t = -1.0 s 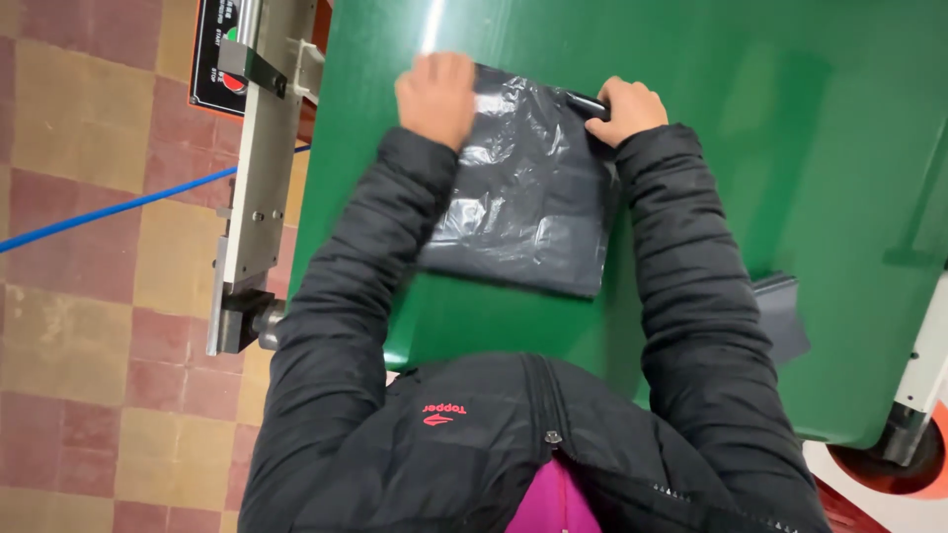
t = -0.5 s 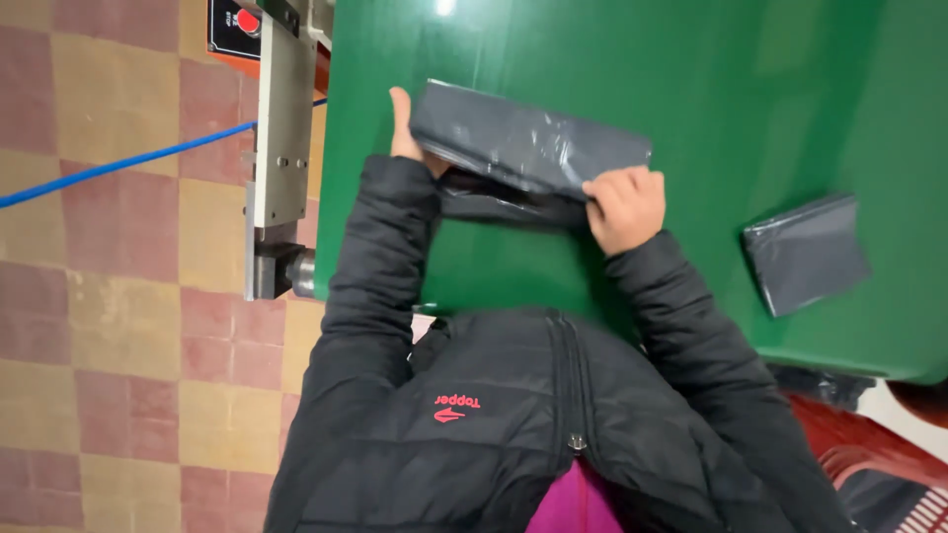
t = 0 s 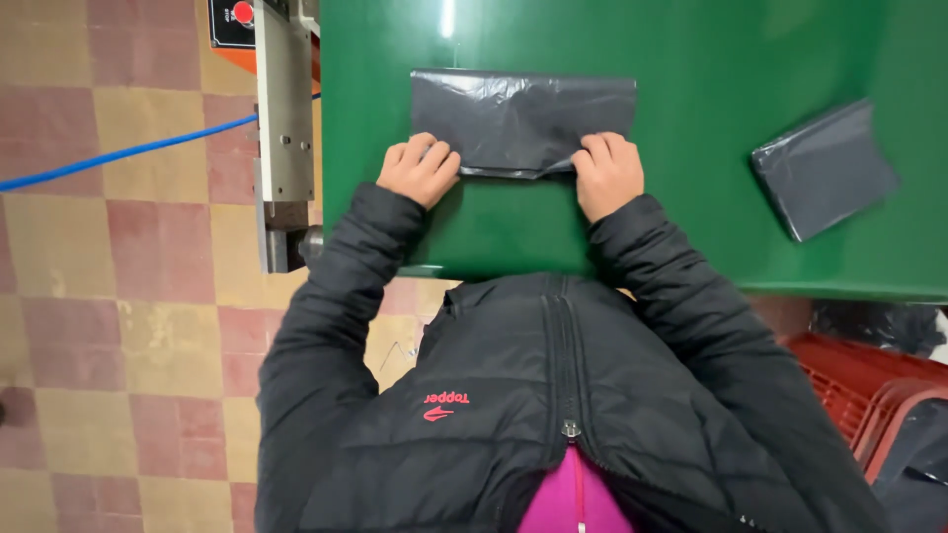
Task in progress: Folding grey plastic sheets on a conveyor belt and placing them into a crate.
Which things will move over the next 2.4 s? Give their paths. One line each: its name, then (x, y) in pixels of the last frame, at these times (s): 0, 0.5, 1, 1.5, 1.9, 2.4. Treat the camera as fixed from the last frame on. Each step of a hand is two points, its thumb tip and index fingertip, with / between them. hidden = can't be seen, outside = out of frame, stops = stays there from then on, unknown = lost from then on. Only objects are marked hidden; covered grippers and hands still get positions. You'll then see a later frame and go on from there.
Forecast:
grey plastic sheet: (523, 123) (558, 137) (575, 135) (809, 131) (807, 117) (740, 223)
folded grey plastic sheet: (824, 170) (824, 170) (824, 170) (824, 170) (850, 120) (782, 234)
left hand: (451, 169)/(452, 152) (521, 108)/(520, 151) (541, 102)/(515, 90) (775, 90)/(754, 84) (797, 84)/(779, 69) (731, 182)/(731, 171)
right hand: (581, 167)/(575, 161) (545, 205)/(537, 187) (585, 169)/(579, 148) (836, 145)/(888, 142) (822, 129)/(872, 118) (805, 197)/(829, 190)

